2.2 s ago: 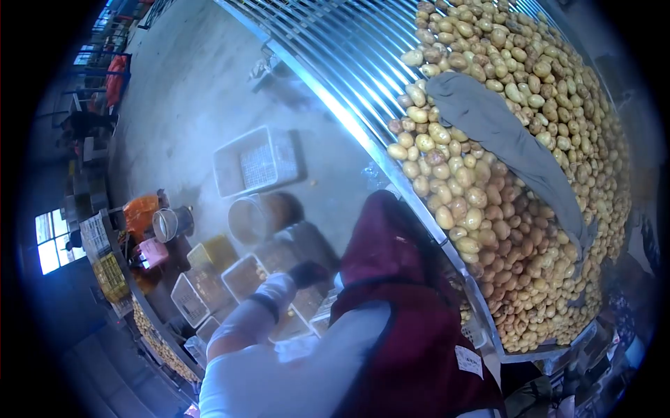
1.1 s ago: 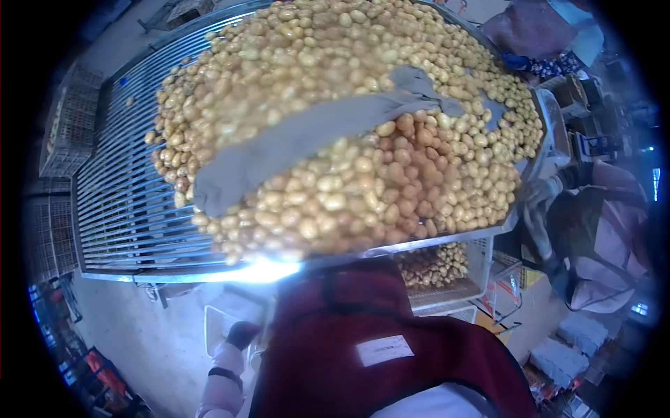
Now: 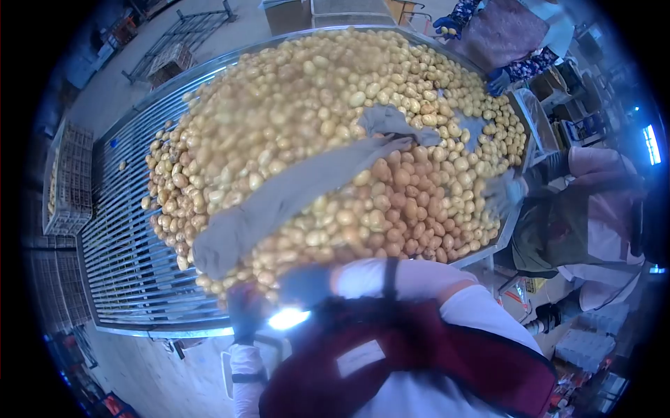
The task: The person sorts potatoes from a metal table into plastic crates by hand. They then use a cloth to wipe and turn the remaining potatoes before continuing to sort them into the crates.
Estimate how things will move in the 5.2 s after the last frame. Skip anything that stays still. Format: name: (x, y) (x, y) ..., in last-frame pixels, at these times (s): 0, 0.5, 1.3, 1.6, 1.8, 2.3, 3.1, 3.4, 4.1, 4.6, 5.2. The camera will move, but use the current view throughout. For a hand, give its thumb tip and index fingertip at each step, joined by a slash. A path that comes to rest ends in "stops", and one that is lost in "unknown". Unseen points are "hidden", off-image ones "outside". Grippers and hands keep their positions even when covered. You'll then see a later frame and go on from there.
grey cloth: (304, 182) (304, 182) (304, 182) (304, 182) (304, 182) (304, 182) (304, 182) (304, 182) (304, 182) (304, 182) (287, 167)
handful of potatoes: hidden hidden (448, 308) (461, 330) (457, 324) hidden hidden hidden hidden hidden hidden
handful of potatoes: hidden hidden hidden hidden hidden hidden hidden (443, 232) (472, 311) hidden hidden
left hand: (259, 297)/(249, 285) (377, 258)/(373, 226) (405, 216)/(418, 193) (430, 245)/(435, 220) (453, 320)/(468, 295) (344, 230)/(341, 207) (379, 227)/(386, 207) (389, 234)/(391, 209) (455, 310)/(473, 296) (342, 194)/(335, 167) (242, 187)/(237, 179)
right hand: (286, 301)/(289, 297) (424, 227)/(386, 228) (459, 302)/(447, 290) (467, 325)/(464, 314) (471, 314)/(460, 299) (471, 331)/(483, 326) (427, 217)/(434, 209) (452, 236)/(440, 224) (490, 311)/(474, 302) (518, 356)/(518, 355) (410, 199)/(419, 173)

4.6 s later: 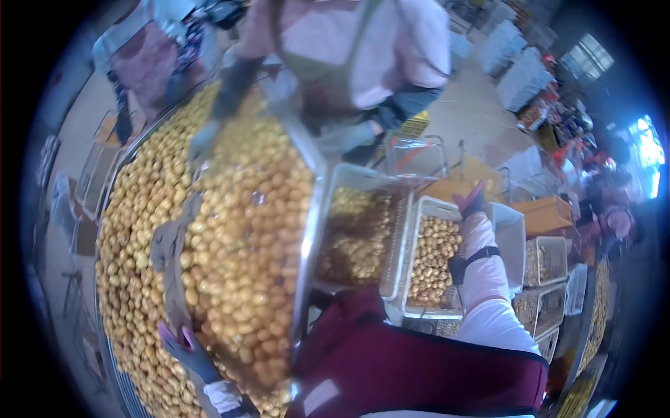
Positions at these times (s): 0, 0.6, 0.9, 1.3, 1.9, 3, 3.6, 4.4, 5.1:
grey cloth: (174, 287) (166, 333) outside outside stops
left hand: (191, 327)/(170, 321) (168, 388)/(166, 385) outside (204, 412)/outside (204, 319)/(193, 314) (225, 335)/(196, 336) (224, 333)/(198, 336) (220, 343)/(210, 338) (262, 365)/(244, 354)
right hand: (471, 184)/(472, 181) (220, 265)/(200, 248) (212, 210)/(200, 195) (200, 310)/(191, 306) (209, 285)/(202, 287) (207, 307)/(195, 304) (208, 259)/(190, 248) (227, 251)/(219, 271) (366, 234)/(364, 222)

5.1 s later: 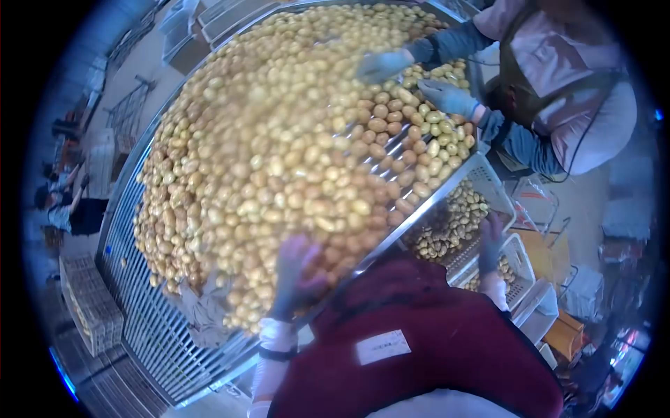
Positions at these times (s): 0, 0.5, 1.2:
left hand: (321, 270)/(313, 248) (301, 280)/(288, 275) (248, 272)/(244, 267)
right hand: (483, 227)/(486, 217) (353, 200)/(338, 181) (330, 195)/(321, 187)

